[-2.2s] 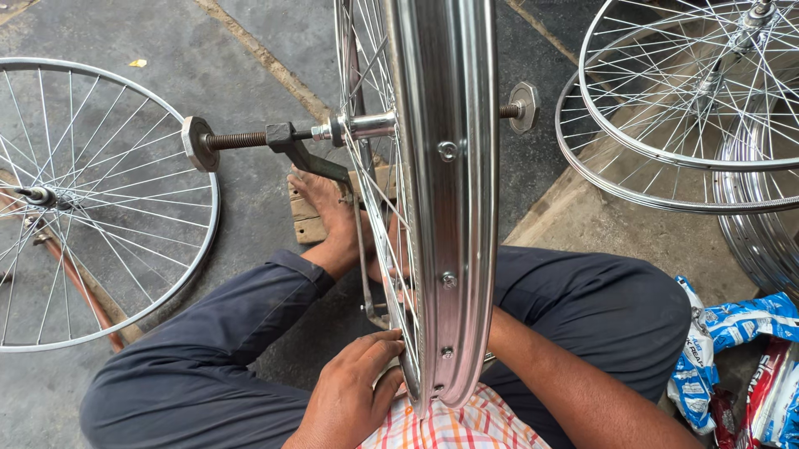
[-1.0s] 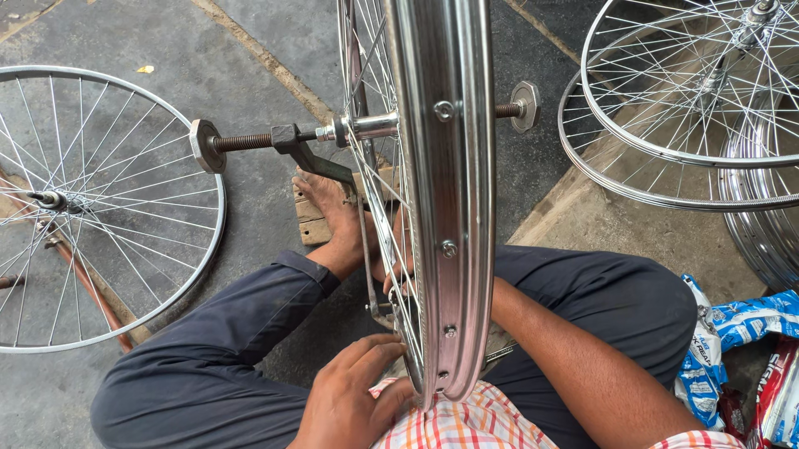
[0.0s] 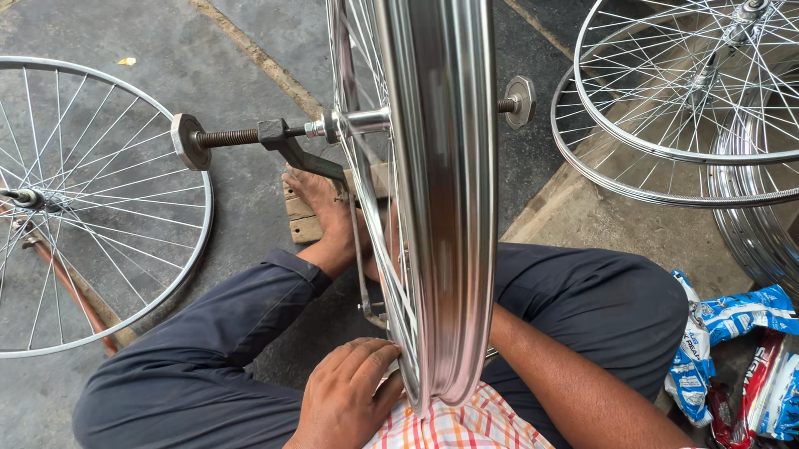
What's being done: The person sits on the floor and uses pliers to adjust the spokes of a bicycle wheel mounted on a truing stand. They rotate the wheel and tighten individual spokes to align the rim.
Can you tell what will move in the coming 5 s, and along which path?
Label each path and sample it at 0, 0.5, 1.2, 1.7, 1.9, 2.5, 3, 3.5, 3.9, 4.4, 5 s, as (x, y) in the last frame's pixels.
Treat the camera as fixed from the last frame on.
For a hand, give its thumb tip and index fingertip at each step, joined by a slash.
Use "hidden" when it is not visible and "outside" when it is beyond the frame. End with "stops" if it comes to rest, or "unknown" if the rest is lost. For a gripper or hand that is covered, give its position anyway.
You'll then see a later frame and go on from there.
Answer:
small metal spoke tool: hidden hidden hidden hidden hidden (401, 273) (406, 270) (397, 270) (389, 271) (384, 277) hidden
left hand: (402, 378)/(393, 349) (399, 376)/(395, 351) (415, 408)/(393, 375) (402, 391)/(397, 362) (400, 383)/(394, 356) (404, 381)/(399, 355) (408, 391)/(403, 367) (406, 389)/(402, 365) (405, 385)/(399, 361) (405, 385)/(399, 361) (401, 381)/(398, 354)

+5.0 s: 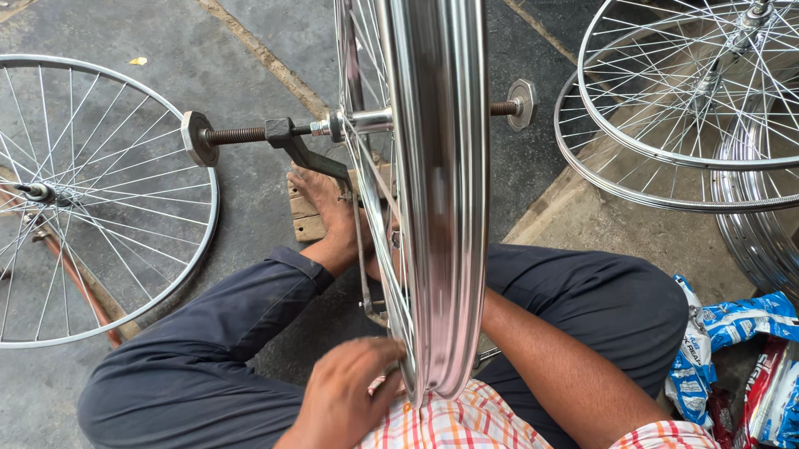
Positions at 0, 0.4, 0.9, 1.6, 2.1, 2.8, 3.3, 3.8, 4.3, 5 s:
left hand: (399, 377)/(396, 351) (399, 375)/(393, 346) (401, 377)/(395, 351) (403, 378)/(398, 354) (405, 388)/(403, 363) (405, 390)/(402, 364) (413, 400)/(404, 376) (396, 369)/(389, 341) (401, 374)/(396, 349) (400, 370)/(396, 347)
right hand: (407, 281)/(393, 289) (408, 280)/(394, 288) (413, 280)/(400, 290) (415, 281)/(401, 290) (415, 279)/(402, 290) (414, 277)/(401, 288) (416, 277)/(403, 289) (424, 273)/(411, 285) (425, 276)/(412, 289) (425, 279)/(414, 291)

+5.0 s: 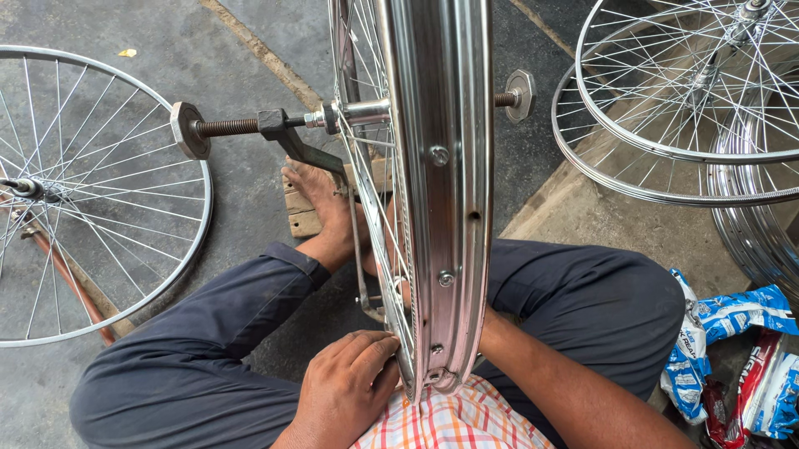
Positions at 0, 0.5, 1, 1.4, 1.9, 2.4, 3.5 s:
right hand: (421, 275)/(411, 287) (401, 295)/(396, 305) (394, 251)/(389, 259) (406, 278)/(400, 286) (407, 291)/(405, 300) (390, 313)/(399, 315) (400, 289)/(390, 279)

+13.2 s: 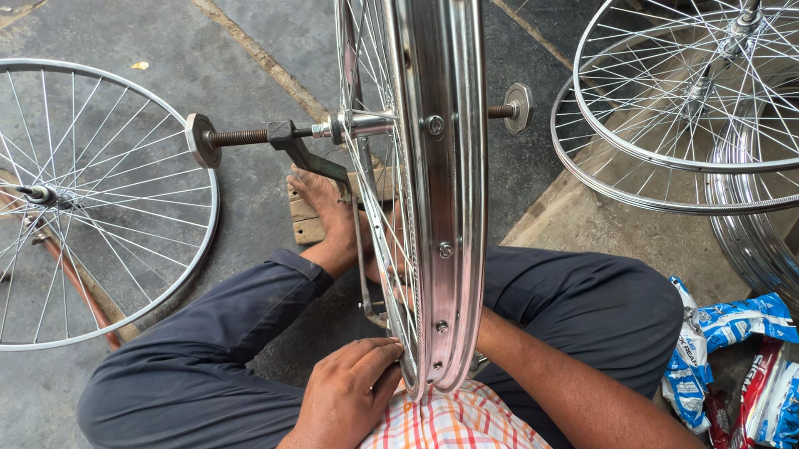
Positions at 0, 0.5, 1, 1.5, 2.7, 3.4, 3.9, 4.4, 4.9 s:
left hand: (399, 374)/(395, 350) (401, 373)/(395, 353) (398, 375)/(393, 352) (399, 373)/(394, 351) (398, 373)/(395, 351) (397, 375)/(395, 353) (411, 397)/(402, 375) stops

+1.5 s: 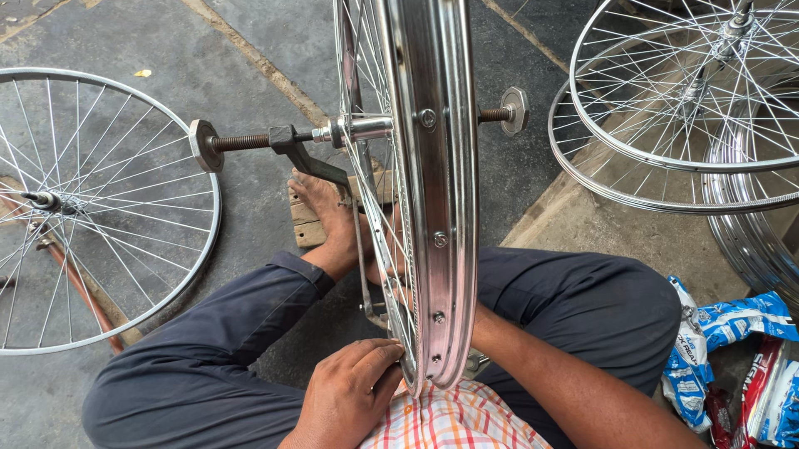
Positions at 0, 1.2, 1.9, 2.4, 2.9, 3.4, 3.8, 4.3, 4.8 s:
small metal spoke tool: (395, 284) (395, 288) (384, 279) (399, 281) (395, 273) (393, 272) (382, 265) hidden hidden
left hand: (401, 374)/(396, 352) (401, 374)/(397, 352) (400, 376)/(397, 353) (413, 397)/(404, 375) (410, 393)/(404, 371) (410, 392)/(404, 371) (412, 393)/(402, 366) (402, 377)/(397, 352) (401, 376)/(397, 349)
right hand: (398, 325)/(389, 319) (373, 264)/(362, 259) (377, 286)/(368, 283) (384, 289)/(376, 287) (381, 290)/(374, 289) (377, 278)/(370, 279) (378, 268)/(371, 268) (374, 248)/(366, 250) (374, 246)/(365, 251)

